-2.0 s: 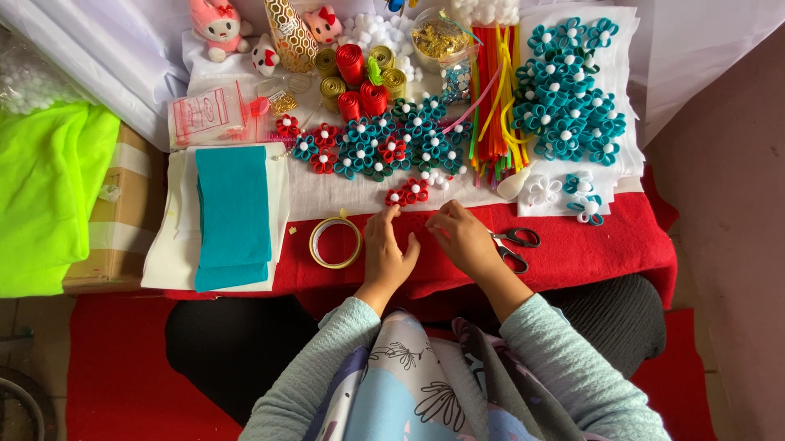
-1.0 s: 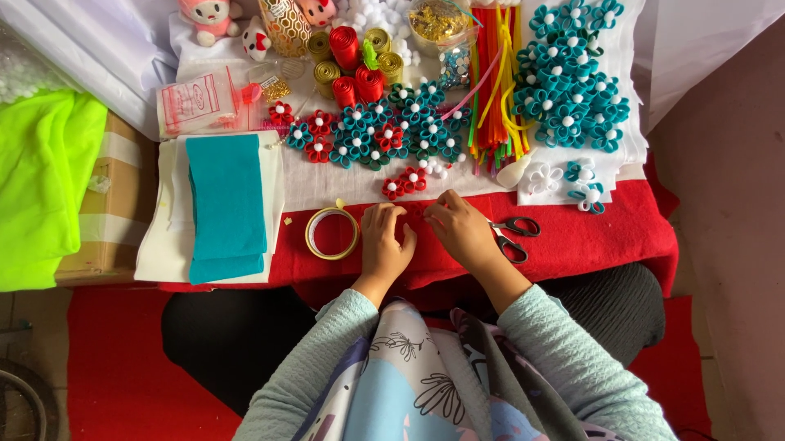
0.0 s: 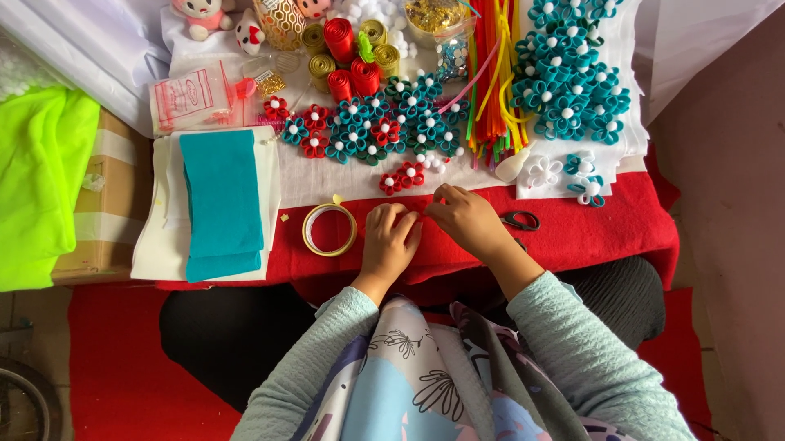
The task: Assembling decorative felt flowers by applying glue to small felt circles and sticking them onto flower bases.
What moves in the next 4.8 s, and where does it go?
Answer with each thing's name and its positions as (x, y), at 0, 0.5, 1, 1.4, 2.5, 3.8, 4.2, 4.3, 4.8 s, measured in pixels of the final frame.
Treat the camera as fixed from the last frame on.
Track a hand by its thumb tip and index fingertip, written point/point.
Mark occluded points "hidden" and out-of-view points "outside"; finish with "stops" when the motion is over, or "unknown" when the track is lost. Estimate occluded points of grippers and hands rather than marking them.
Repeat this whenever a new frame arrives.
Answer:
small white glue bottle: (512, 165) (512, 165) (512, 165) (512, 165) (511, 172) (472, 200) (462, 203) stops
left hand: (417, 223)/(416, 218) (414, 220)/(412, 223) (409, 220)/(411, 202) (413, 225)/(413, 205) (419, 223)/(414, 207) (425, 218)/(421, 211) stops
right hand: (432, 213)/(434, 215) (431, 214)/(431, 211) (433, 211)/(431, 212) (437, 206)/(432, 207) (490, 178)/(506, 170) (468, 201)/(478, 196) (465, 205)/(470, 189) stops

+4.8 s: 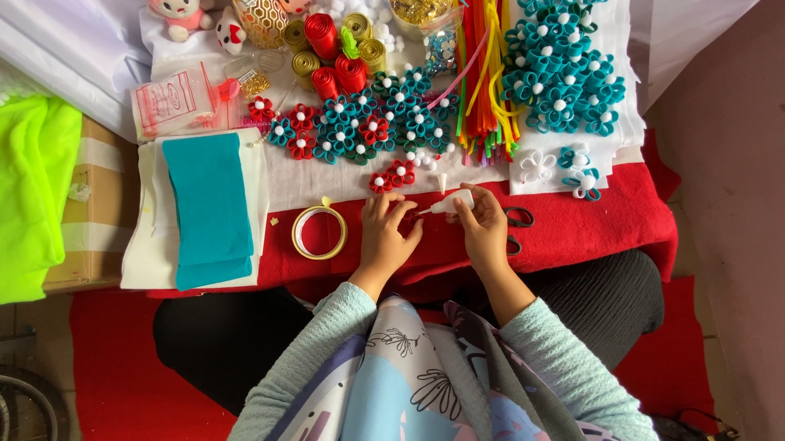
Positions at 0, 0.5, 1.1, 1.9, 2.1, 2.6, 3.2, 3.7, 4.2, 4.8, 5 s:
small white glue bottle: (451, 203) (450, 204) (448, 204) (449, 205) (449, 205) (449, 205) (453, 205) (457, 207) (436, 224) (431, 216) (430, 213)
right hand: (456, 199)/(462, 184) (451, 202)/(459, 185) (451, 203)/(459, 186) (452, 204)/(459, 187) (452, 204)/(459, 187) (452, 204)/(459, 188) (458, 201)/(464, 188) (446, 216)/(455, 196) (429, 233)/(441, 219) (425, 223)/(437, 212) (424, 222)/(436, 209)

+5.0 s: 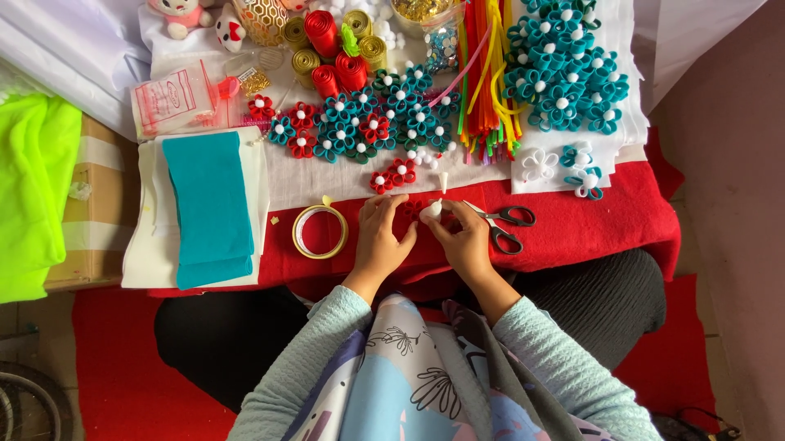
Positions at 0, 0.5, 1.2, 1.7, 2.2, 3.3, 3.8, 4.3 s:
small white glue bottle: (430, 212) (437, 203) (424, 202) (428, 200) (422, 198) (425, 198) stops
right hand: (425, 221)/(437, 208) (431, 211)/(443, 197) (422, 210)/(423, 194) (423, 208)/(432, 192) (420, 207)/(426, 191) (422, 207)/(433, 192) stops

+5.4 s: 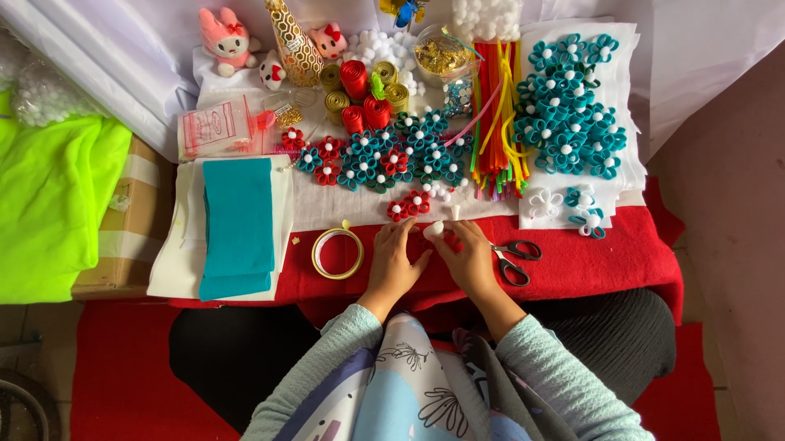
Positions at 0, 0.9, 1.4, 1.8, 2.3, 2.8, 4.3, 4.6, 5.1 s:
small white glue bottle: (434, 230) (457, 228) (460, 239) stops
red looped felt flower: (418, 243) (423, 243) (426, 238) (426, 235) (423, 229) (428, 228) (432, 222) (433, 221) (426, 228)
left hand: (431, 253)/(417, 219) (429, 251)/(422, 235) (429, 245)/(426, 246) (426, 238)/(424, 237) (420, 229)/(420, 228) (418, 234)/(423, 236) (426, 215)/(428, 211) (423, 209)/(423, 209) (416, 214)/(413, 217)
right hand: (431, 240)/(441, 230) (452, 233)/(462, 225) (456, 239)/(464, 234) stops

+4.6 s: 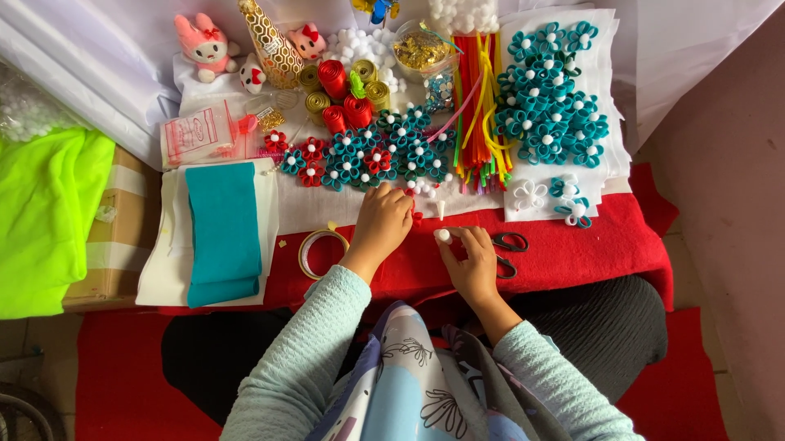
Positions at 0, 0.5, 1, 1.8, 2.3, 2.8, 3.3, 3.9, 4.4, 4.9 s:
red looped felt flower: (417, 220) (411, 227) (410, 239) stops
left hand: (407, 208)/(407, 209) (401, 214)/(398, 217) (413, 249)/(406, 223) (420, 253)/(409, 221) stops

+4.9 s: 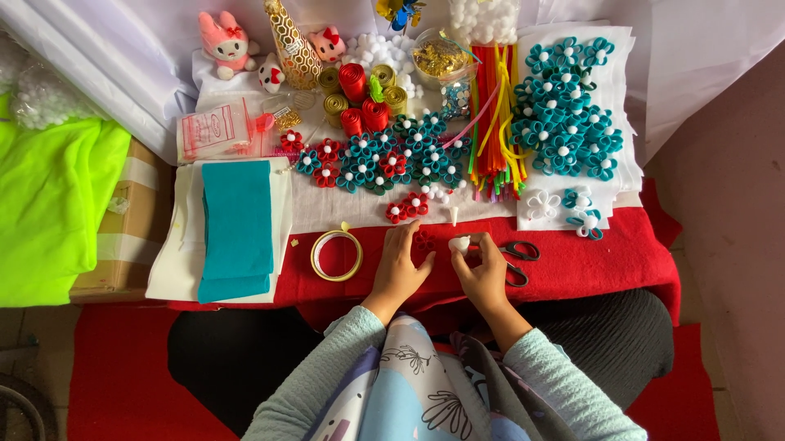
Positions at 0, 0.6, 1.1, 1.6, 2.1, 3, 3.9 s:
small white glue bottle: (460, 244) (451, 237) (448, 233) (485, 231) (511, 229) (475, 229) (458, 231)
black-handled scissors: (515, 258) (515, 258) (515, 258) (530, 253) stops
right hand: (456, 252)/(466, 244) (445, 245)/(455, 235) (442, 241)/(454, 231) (476, 238)/(487, 230) (504, 232)/(517, 230) (476, 231)/(477, 218) (457, 230)/(466, 209)

